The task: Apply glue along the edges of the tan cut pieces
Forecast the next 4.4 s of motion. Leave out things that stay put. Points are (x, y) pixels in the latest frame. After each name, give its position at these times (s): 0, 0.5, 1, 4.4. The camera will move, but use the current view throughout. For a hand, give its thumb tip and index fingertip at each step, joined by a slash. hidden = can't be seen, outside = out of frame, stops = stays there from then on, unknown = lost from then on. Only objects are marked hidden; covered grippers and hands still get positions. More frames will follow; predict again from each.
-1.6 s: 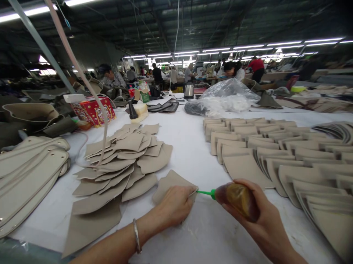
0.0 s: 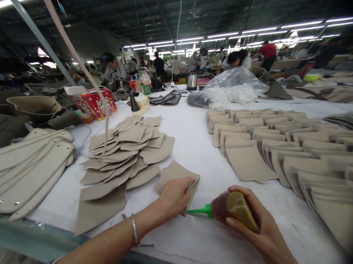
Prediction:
amber glue bottle with green nozzle: (233, 210) (235, 206) (234, 208) outside
tan cut piece: (176, 183) (176, 183) (177, 182) (261, 170)
left hand: (187, 189)/(197, 183) (187, 189)/(197, 183) (188, 189)/(197, 182) (202, 204)/(202, 191)
right hand: (230, 206)/(233, 187) (230, 210)/(234, 189) (230, 208)/(232, 187) outside

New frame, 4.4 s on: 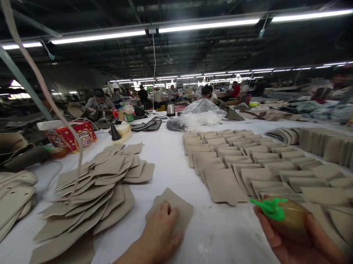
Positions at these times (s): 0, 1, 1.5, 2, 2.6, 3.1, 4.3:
amber glue bottle with green nozzle: (287, 219) (245, 216) (225, 216) (225, 217) (224, 222) (223, 230) (223, 235)
left hand: (177, 232)/(178, 218) (177, 217)/(183, 219) (179, 218)/(188, 214) (182, 218)/(187, 217) (181, 218)/(188, 213) (180, 218)/(187, 209) (179, 219)/(187, 210)

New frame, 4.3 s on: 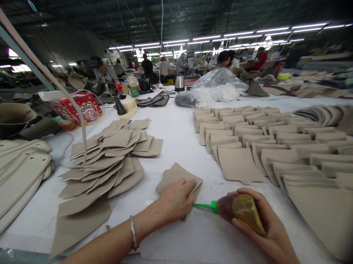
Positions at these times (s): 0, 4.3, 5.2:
amber glue bottle with green nozzle: (239, 212) (270, 204) (273, 212)
tan cut piece: (179, 185) (242, 171) (242, 171)
left hand: (191, 192)/(197, 185) (190, 206)/(189, 199) (180, 188)/(186, 188)
right hand: (234, 209)/(240, 191) (287, 200)/(268, 188) (274, 211)/(267, 192)

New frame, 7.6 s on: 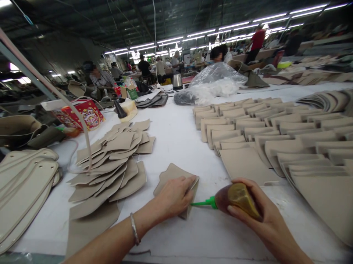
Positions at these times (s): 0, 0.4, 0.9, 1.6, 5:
amber glue bottle with green nozzle: (236, 200) (236, 210) (238, 203) (238, 193) hidden
tan cut piece: (176, 187) (176, 186) (177, 187) (177, 186) (249, 168)
left hand: (191, 189)/(198, 181) (191, 189)/(198, 180) (191, 189)/(198, 180) (190, 188)/(200, 181) (186, 204)/(186, 194)
right hand: (231, 202)/(234, 184) (230, 209)/(233, 189) (231, 206)/(235, 188) (232, 192)/(236, 177) unknown

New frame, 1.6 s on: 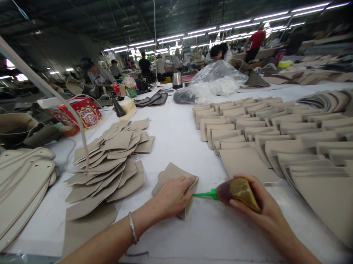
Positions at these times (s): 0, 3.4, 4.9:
amber glue bottle with green nozzle: (237, 194) hidden (232, 189)
tan cut piece: (175, 186) (249, 169) (249, 169)
left hand: (189, 188)/(199, 181) (185, 204)/(185, 194) (185, 190)/(192, 186)

